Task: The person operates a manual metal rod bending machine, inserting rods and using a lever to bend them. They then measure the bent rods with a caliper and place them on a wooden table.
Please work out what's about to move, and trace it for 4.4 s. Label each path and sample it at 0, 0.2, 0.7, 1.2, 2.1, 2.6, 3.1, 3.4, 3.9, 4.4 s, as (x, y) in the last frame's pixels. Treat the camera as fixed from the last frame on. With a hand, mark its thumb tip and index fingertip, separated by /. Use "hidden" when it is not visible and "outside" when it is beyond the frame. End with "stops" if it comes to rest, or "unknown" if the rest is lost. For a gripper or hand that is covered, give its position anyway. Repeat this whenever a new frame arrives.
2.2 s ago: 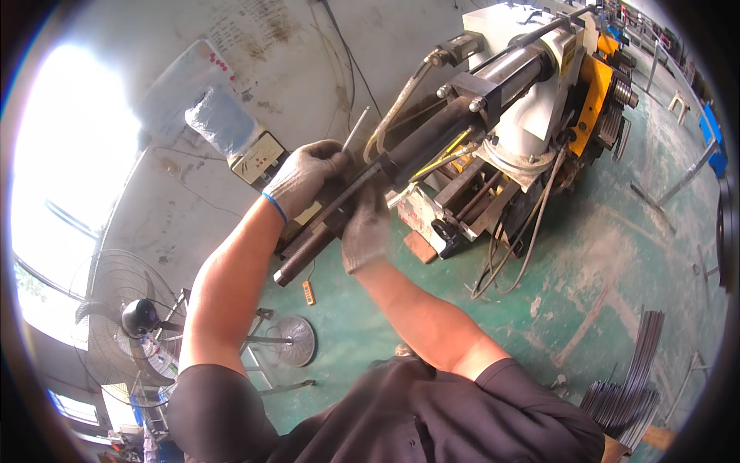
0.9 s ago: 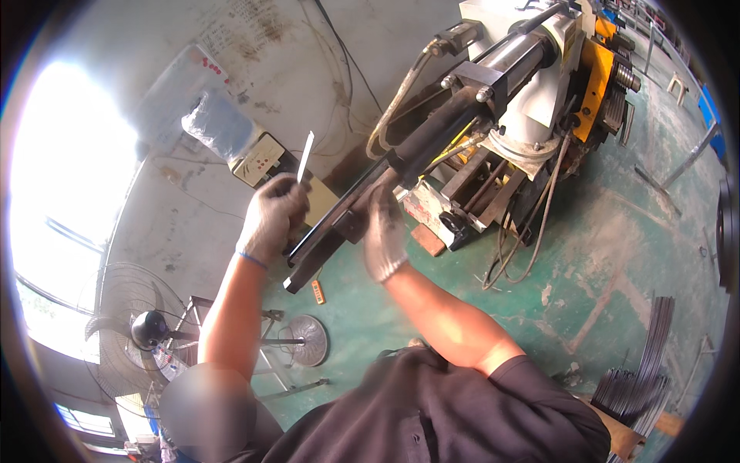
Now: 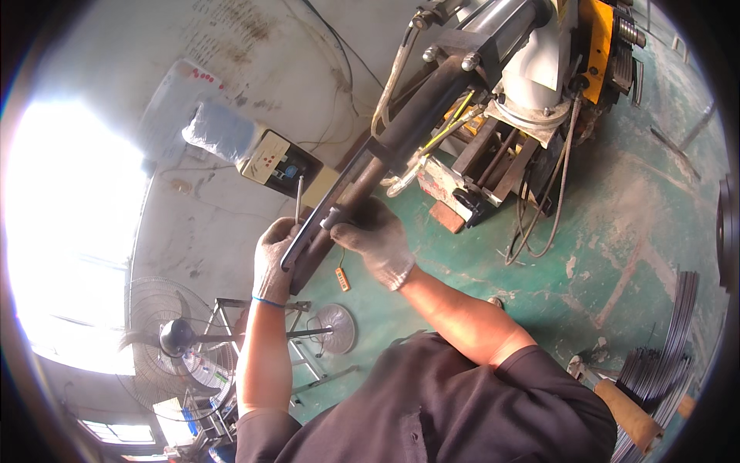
metal hex key: (299, 200) (296, 201) (305, 272) (386, 322) (370, 220) (351, 220) hidden hidden hidden (406, 226)
left hand: (301, 225)/(306, 227) (298, 226)/(304, 228) (302, 300)/(300, 295) (325, 323)/(339, 311) (341, 180)/(379, 201) (348, 188)/(378, 213) (364, 186)/(379, 212) (364, 183)/(387, 212) (362, 184)/(386, 213) (364, 190)/(383, 213)
right hand: (336, 230)/(340, 208) (348, 234)/(341, 202) (379, 321)/(360, 306) (420, 308)/(420, 303) (402, 245)/(392, 218) (368, 232)/(358, 212) (368, 230)/(371, 224) (372, 229)/(365, 220) (385, 229)/(377, 222) (415, 241)/(434, 248)

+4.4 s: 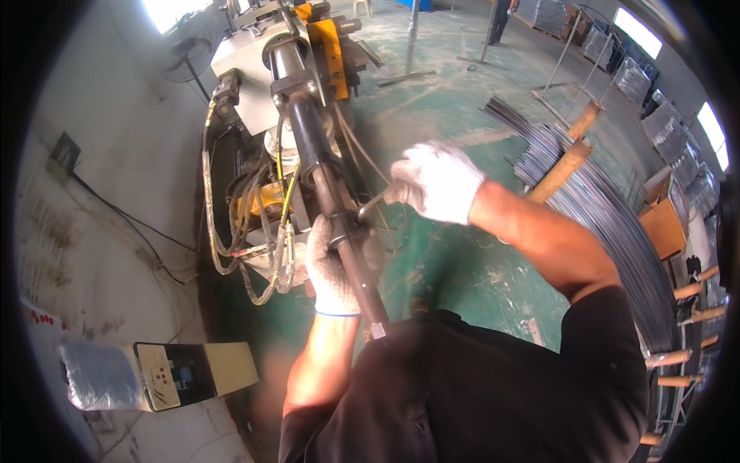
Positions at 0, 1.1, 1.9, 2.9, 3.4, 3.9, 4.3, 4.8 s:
metal hex key: (376, 200) hidden (350, 201) (374, 204) (366, 208) (376, 174) hidden hidden
black stop collar: (346, 228) (340, 233) (340, 233) (336, 233) (330, 233) (343, 223) (313, 225) (313, 225)
left hand: (318, 220)/(350, 216) (319, 227)/(347, 218) (319, 226)/(346, 215) (316, 222)/(347, 216) (311, 226)/(346, 221) (312, 218)/(343, 206) (382, 339)/(383, 338) (429, 407)/(425, 402)
right hand: (394, 194)/(406, 187) (378, 210)/(363, 209) (383, 212)/(359, 207) (406, 199)/(418, 200) (386, 203)/(394, 197) (399, 167)/(403, 162) (397, 136)/(389, 138) (425, 282)/(429, 275)

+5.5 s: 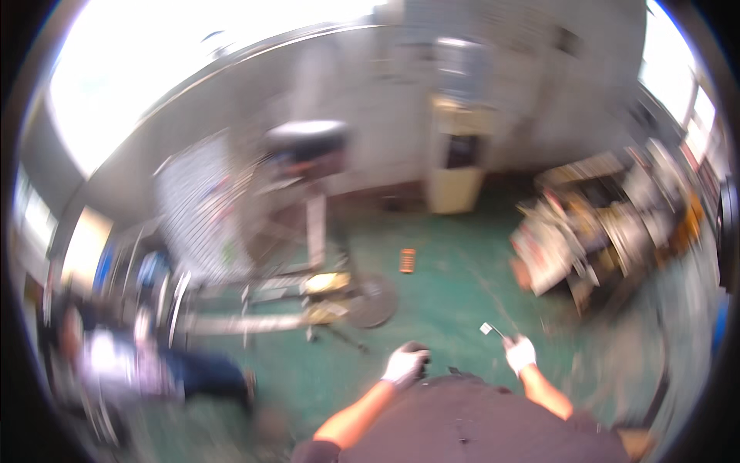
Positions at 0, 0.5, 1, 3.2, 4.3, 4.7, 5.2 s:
metal hex key: (497, 333) (561, 374) (639, 340) hidden hidden hidden hidden
bunch of long steel tubes: hidden hidden hidden hidden (655, 433) (659, 403) (673, 368)
left hand: (428, 354)/(430, 351) (525, 366)/(523, 365) (640, 341)/(639, 342) (673, 331)/(670, 332) (669, 391)/(666, 391) (653, 401)/(651, 397) (663, 383)/(665, 382)
right hand: (505, 338)/(512, 343) (560, 387)/(555, 388) (640, 349)/(637, 349) (699, 220)/(697, 216) (666, 375)/(663, 373) (687, 317)/(686, 313) (686, 308)/(687, 307)

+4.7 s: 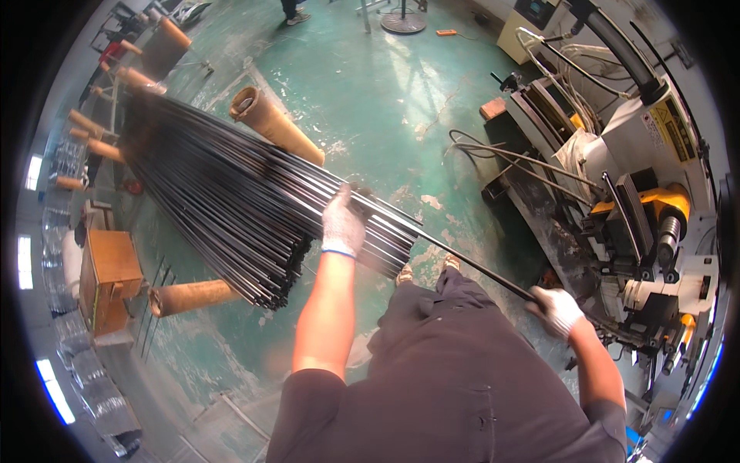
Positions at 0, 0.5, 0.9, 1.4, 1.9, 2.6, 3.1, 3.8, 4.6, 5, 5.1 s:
bunch of long steel tubes: (330, 185) (392, 242) (511, 310) (562, 257) (544, 213) (537, 204) (570, 276) (578, 272) (616, 257) (616, 254) (613, 251)
left hand: (342, 187)/(353, 186) (375, 199)/(379, 206) (401, 113)/(409, 100) (648, 263)/(650, 258) (614, 231)/(612, 229) (567, 168)/(564, 166) (530, 132)/(537, 138) (510, 122)/(520, 120) (563, 113)/(569, 121) (557, 97)/(563, 106) (548, 96)/(554, 105)
right hand: (532, 308)/(539, 302) (546, 330)/(549, 326) (611, 378)/(618, 377) (613, 347)/(611, 348) (603, 359)/(601, 355) (615, 368)/(615, 361) (623, 356)/(622, 354) (627, 356)/(627, 354) (654, 312)/(651, 310) (654, 311)/(650, 309) (654, 307)/(646, 305)

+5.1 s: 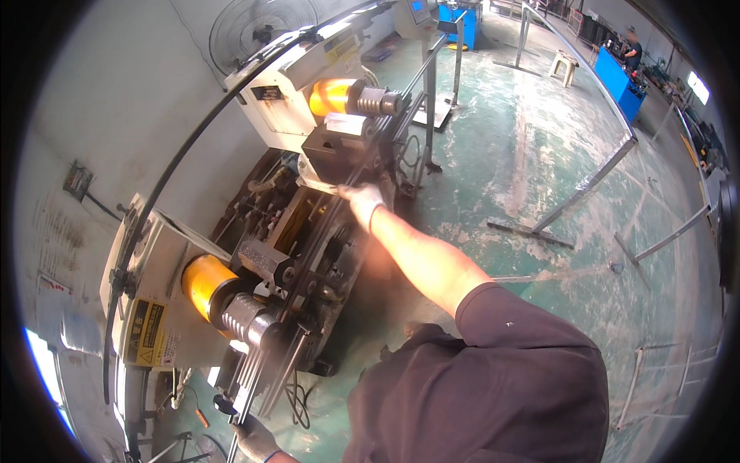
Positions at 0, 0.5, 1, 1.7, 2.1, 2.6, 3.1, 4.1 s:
bunch of long steel tubes: (312, 250) (315, 245) (319, 234) (326, 232) (322, 253) (336, 241) (328, 221) (328, 221)
left hand: (230, 424)/(231, 412) (239, 417)/(232, 399) (249, 416)/(242, 409) (235, 410)/(239, 400) (239, 425)/(245, 414) (323, 443)/(326, 445) (340, 448)/(343, 446) (346, 402)/(350, 400)
right hand: (338, 185)/(343, 191) (339, 194)/(341, 197) (359, 156)/(367, 166) (360, 166)/(363, 177) (346, 179)/(353, 183) (362, 161)/(364, 167) (405, 172)/(392, 166) (441, 270)/(449, 271)

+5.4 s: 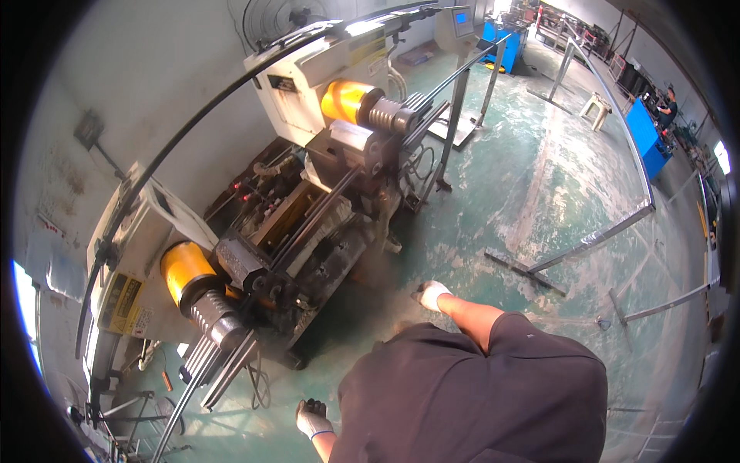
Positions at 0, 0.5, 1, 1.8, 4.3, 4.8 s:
bunch of long steel tubes: (312, 220) (312, 220) (312, 220) (308, 239) stops
left hand: (301, 401)/(303, 398) (263, 413)/(267, 408) (143, 430)/(135, 428) unknown
right hand: (413, 294)/(420, 293) (443, 281)/(452, 282) (450, 82)/(454, 83) outside unknown

